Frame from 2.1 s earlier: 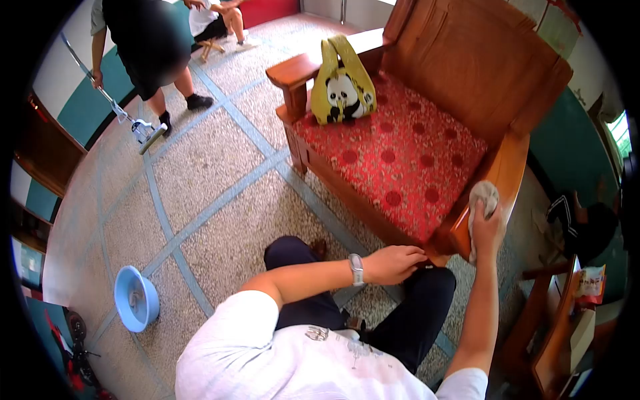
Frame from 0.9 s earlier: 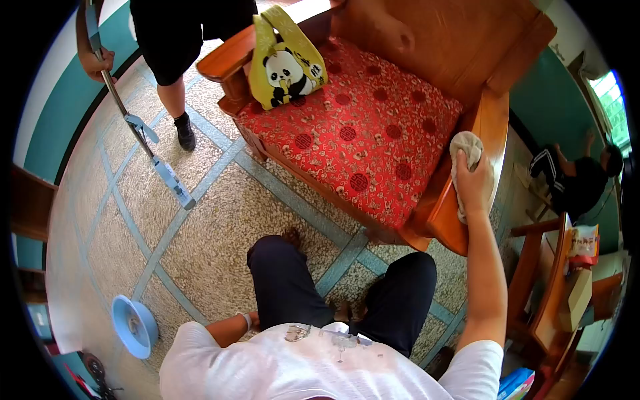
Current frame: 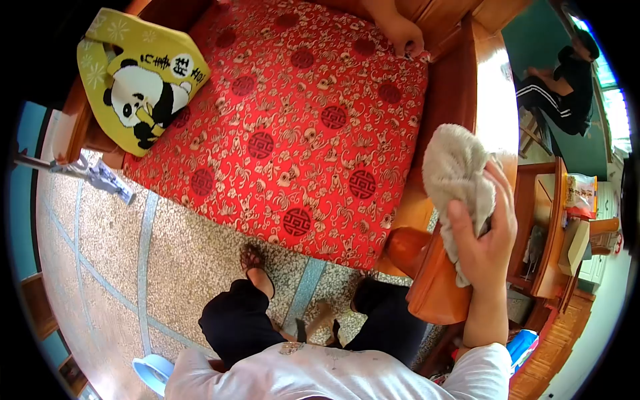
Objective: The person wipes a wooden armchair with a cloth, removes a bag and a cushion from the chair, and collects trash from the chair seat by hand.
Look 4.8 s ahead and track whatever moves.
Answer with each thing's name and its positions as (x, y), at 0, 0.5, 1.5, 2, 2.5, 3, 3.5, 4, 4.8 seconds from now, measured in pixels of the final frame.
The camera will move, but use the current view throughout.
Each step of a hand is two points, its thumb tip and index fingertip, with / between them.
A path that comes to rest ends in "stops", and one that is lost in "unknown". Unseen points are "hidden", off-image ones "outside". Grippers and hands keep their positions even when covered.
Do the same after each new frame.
beige cleaning cloth: (457, 175) (469, 199) (476, 237) (476, 234) (480, 240) (470, 227) (468, 227) (472, 229) (465, 257)
left hand: (252, 337)/(252, 340) (242, 321)/(242, 321) (280, 317)/(266, 307) (276, 318)/(264, 307) (273, 320)/(262, 313) (266, 328)/(257, 326) (243, 330)/(236, 328) (228, 354)/(220, 343) (206, 327)/(203, 324)
right hand: (451, 203)/(479, 174) (461, 215)/(483, 192) (466, 252)/(484, 234) (466, 249)/(484, 231) (468, 256)/(485, 239) (464, 241)/(481, 233) (464, 240)/(483, 226) (465, 246)/(485, 229) (454, 281)/(472, 237)

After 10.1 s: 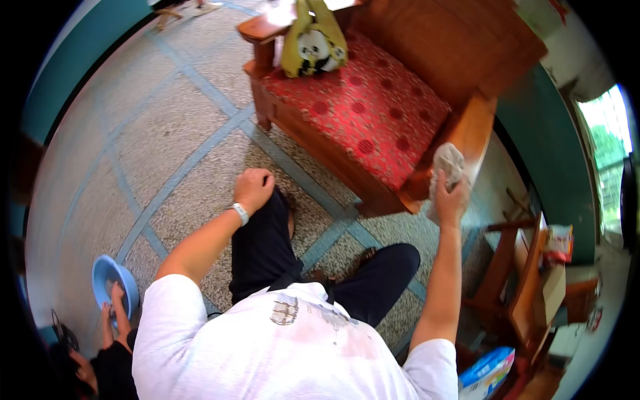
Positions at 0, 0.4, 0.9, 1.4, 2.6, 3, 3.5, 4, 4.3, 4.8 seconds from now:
beige cleaning cloth: (447, 165) (448, 179) (465, 146) (475, 123) (490, 166) (470, 184) (437, 157) (462, 109) (469, 95) (469, 100)
left hand: (271, 176)/(269, 179) (354, 181)/(353, 180) (382, 187)/(384, 184) (395, 192)/(410, 173) (391, 188)/(402, 176) (383, 189)/(391, 181) (378, 183)/(382, 180) (383, 183)/(386, 179) (393, 182)/(401, 177) (396, 159)/(407, 149)
right hand: (440, 172)/(457, 171) (442, 187)/(457, 184) (460, 142)/(474, 148) (470, 114)/(483, 127) (480, 155)/(484, 165) (456, 181)/(467, 183) (428, 155)/(437, 139) (458, 109)/(464, 99) (465, 95)/(473, 90) (464, 99)/(474, 93)

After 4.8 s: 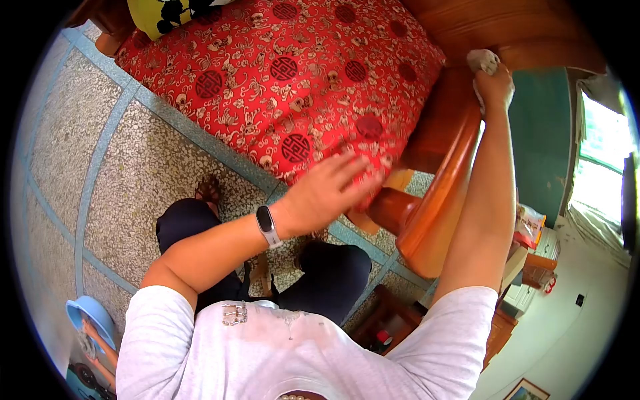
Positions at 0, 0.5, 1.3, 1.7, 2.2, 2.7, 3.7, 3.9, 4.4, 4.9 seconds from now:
beige cleaning cloth: (482, 64) (464, 107) (497, 181) (480, 164) (486, 164) stops
yellow panda bag: (170, 14) (170, 14) (170, 14) (170, 14) (170, 14) outside (102, 45) hidden (28, 232) (24, 217)
red patterned seat cushion: (295, 85) (276, 57) (242, 22) (247, 14) (304, 61) (303, 55) (370, 73) (497, 197) (534, 354) (488, 381)
left hand: (351, 194)/(374, 177) (178, 78)/(186, 68) (123, 89)/(139, 73) (123, 90)/(140, 74) (226, 187)/(225, 179) unknown
right hand: (481, 67)/(497, 62) (460, 119)/(479, 107) (479, 210)/(521, 201) (478, 170)/(500, 171) (354, 192)/(368, 166) (362, 186)/(367, 165) (432, 237)/(447, 222) (524, 330)/(532, 317) outside outside

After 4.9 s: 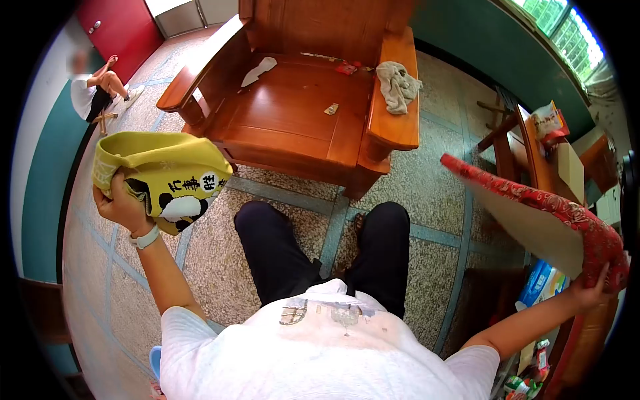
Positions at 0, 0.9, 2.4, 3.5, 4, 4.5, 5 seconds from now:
yellow panda bag: (165, 180) (372, 208) (445, 248) (439, 279) (444, 264) (445, 256) (448, 266)
red patterned seat cushion: (545, 220) (551, 275) (525, 215) (515, 238) (510, 260) (499, 242) (502, 250)
left hand: (116, 169)/(108, 164) (301, 173)/(301, 152) (441, 246)/(441, 238) (429, 285)/(439, 280) (435, 271)/(442, 262) (439, 260)/(442, 249) (441, 267)/(447, 257)

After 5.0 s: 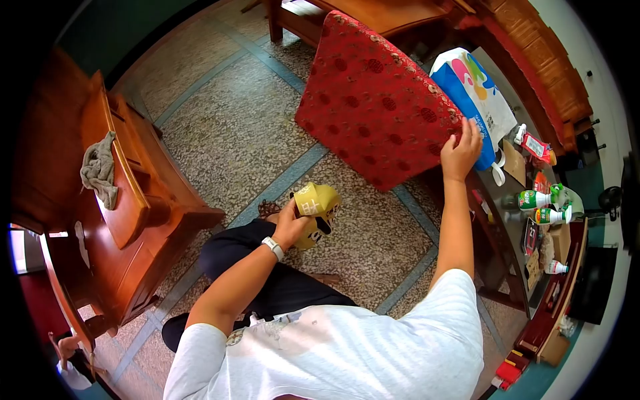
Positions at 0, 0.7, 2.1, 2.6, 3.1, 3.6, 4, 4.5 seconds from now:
yellow panda bag: (315, 210) (352, 216) (502, 130) (506, 137) (499, 134) (499, 134) hidden hidden
red snack packet: hidden hidden hidden (101, 167) (101, 167) (101, 167) (101, 167) (99, 192)
left hand: (313, 215)/(310, 197) (370, 246)/(372, 232) (202, 242)/(198, 231) (193, 264)/(188, 255) (148, 307)/(147, 298) (110, 292)/(110, 286) (108, 279)/(106, 274) (112, 273)/(111, 268)
right hand: (450, 138)/(459, 120) (349, 233)/(359, 216) (504, 143)/(512, 129) (509, 142)/(516, 125) (225, 244)/(196, 251) (120, 219)/(114, 214) (103, 164)/(100, 154) (100, 179)/(105, 168)

